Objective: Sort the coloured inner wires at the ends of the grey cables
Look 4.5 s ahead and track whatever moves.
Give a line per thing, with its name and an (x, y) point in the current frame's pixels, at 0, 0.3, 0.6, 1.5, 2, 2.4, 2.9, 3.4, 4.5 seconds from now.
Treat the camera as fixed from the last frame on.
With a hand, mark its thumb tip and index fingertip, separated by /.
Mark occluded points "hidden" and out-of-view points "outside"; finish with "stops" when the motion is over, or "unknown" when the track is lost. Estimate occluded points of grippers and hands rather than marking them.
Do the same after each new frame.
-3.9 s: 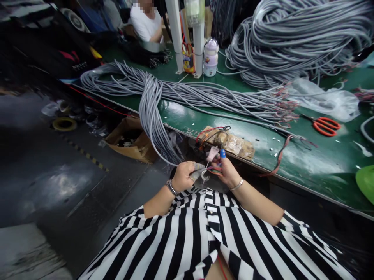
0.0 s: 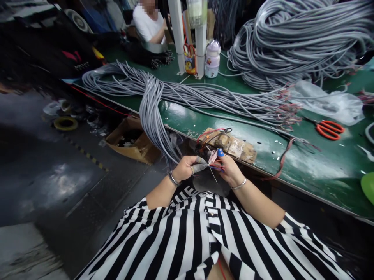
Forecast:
grey cable with coloured inner wires: (207, 165) (208, 166) (204, 175) (206, 165) (209, 166) (203, 176) (183, 190) (184, 189) hidden
grey cable with coloured inner wires: (240, 120) (240, 120) (240, 120) (240, 120) (240, 120) (240, 120) (240, 120) (234, 118) (254, 184)
left hand: (206, 168)/(205, 166) (208, 170)/(207, 169) (202, 178)/(202, 178) (205, 168)/(203, 166) (210, 169)/(207, 168) (202, 179)/(201, 178) (184, 177)/(188, 172) (228, 123)/(230, 119) (253, 188)/(247, 189)
right hand: (219, 148)/(213, 159) (220, 149)/(214, 160) (223, 153)/(214, 162) (216, 150)/(214, 159) (217, 151)/(214, 160) (225, 155)/(215, 162) (248, 154)/(237, 158) unknown

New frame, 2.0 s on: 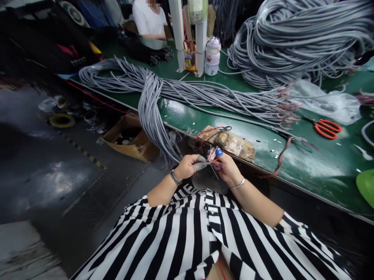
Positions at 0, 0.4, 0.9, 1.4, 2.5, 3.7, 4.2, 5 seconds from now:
grey cable with coloured inner wires: (209, 163) (202, 173) (182, 187) (183, 187) hidden hidden hidden hidden
grey cable with coloured inner wires: (240, 118) (240, 118) (240, 118) (230, 117) (251, 175) (199, 173) (199, 182) (196, 186)
left hand: (209, 167)/(206, 166) (201, 177)/(200, 176) (183, 175)/(187, 170) (227, 121)/(230, 117) (252, 185)/(246, 186) (202, 176)/(201, 171) (195, 183)/(193, 185) (194, 188)/(193, 190)
right hand: (216, 149)/(213, 157) (225, 153)/(214, 160) (247, 151)/(236, 156) unknown

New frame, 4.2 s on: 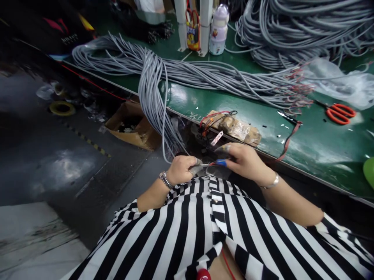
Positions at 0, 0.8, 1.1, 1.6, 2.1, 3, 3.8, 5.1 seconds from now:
grey cable with coloured inner wires: (203, 165) (200, 169) (202, 173) (199, 169) (203, 170) (178, 160) (193, 156) (193, 162)
left hand: (199, 167)/(196, 169) (198, 171)/(197, 173) (198, 171)/(195, 173) (198, 170)/(196, 171) (201, 172)/(201, 170) (176, 163)/(181, 165) (192, 159)/(193, 156) (192, 163)/(192, 159)
right hand: (222, 160)/(221, 159) (216, 157)/(213, 156) (215, 168)/(214, 169) (204, 167)/(205, 165) (211, 157)/(215, 156) (184, 161)/(181, 161) (209, 161)/(199, 156) (208, 160)/(208, 165)

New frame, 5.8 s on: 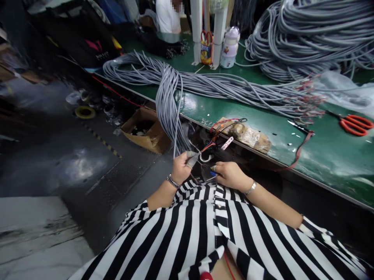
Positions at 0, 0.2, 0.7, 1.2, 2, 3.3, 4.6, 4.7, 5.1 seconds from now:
grey cable with coloured inner wires: (199, 154) (202, 160) (204, 169) (211, 176) (212, 171) (221, 151) (208, 167) (208, 167) (212, 163)
left hand: (198, 159)/(198, 157) (200, 163)/(201, 163) (203, 173)/(203, 173) (208, 177)/(208, 177) (210, 171)/(208, 170) (219, 154)/(218, 153) (206, 169)/(206, 168) (206, 169)/(206, 168) (211, 167)/(210, 164)
right hand: (217, 173)/(217, 176) (221, 160)/(217, 160) (214, 171)/(206, 170) (224, 159)/(226, 163) (222, 155)/(228, 159) (234, 136)/(227, 147) (231, 147)/(225, 158) (228, 150)/(224, 160) (231, 151)/(227, 158)

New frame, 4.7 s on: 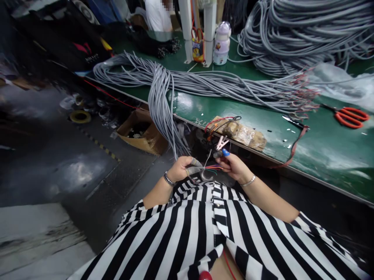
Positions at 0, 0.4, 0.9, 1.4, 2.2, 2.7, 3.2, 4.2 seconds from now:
grey cable with coloured inner wires: (203, 168) (207, 164) (213, 155) (213, 158) (201, 161) (205, 165) (200, 160) (183, 162)
left hand: (201, 170)/(201, 169) (206, 168)/(205, 165) (212, 158)/(211, 157) (212, 160)/(212, 160) (199, 165)/(199, 166) (202, 168)/(203, 163) (196, 161)/(196, 161) (179, 155)/(180, 165)
right hand: (223, 150)/(219, 160) (226, 151)/(222, 158) (228, 139)/(223, 147) (228, 134)/(221, 143) (229, 160)/(226, 159) (219, 167)/(213, 165) (210, 163)/(209, 166) (190, 164)/(186, 144)

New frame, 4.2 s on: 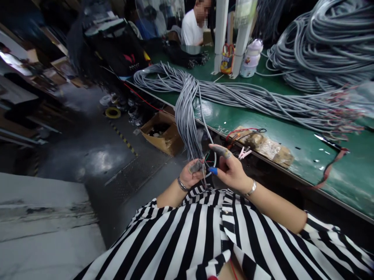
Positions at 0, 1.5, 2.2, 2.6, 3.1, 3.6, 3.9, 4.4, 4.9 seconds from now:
grey cable with coloured inner wires: (205, 165) (218, 180) (225, 177) (232, 173) (234, 163) (240, 155) (240, 158) (238, 165) (223, 171)
left hand: (200, 158)/(200, 167) (213, 177)/(212, 181) (221, 176)/(215, 177) (228, 175)/(222, 175) (229, 164)/(228, 165) (235, 157)/(232, 158) (235, 161)/(232, 161) (233, 166)/(229, 167) (219, 173)/(217, 173)
right hand: (213, 168)/(211, 148) (226, 174)/(224, 167) (257, 162)/(252, 167) (233, 176)/(236, 179) (262, 155)/(256, 163) (254, 147)/(243, 157) (255, 144)/(244, 154) (260, 146)/(245, 157) (256, 152)/(243, 162)

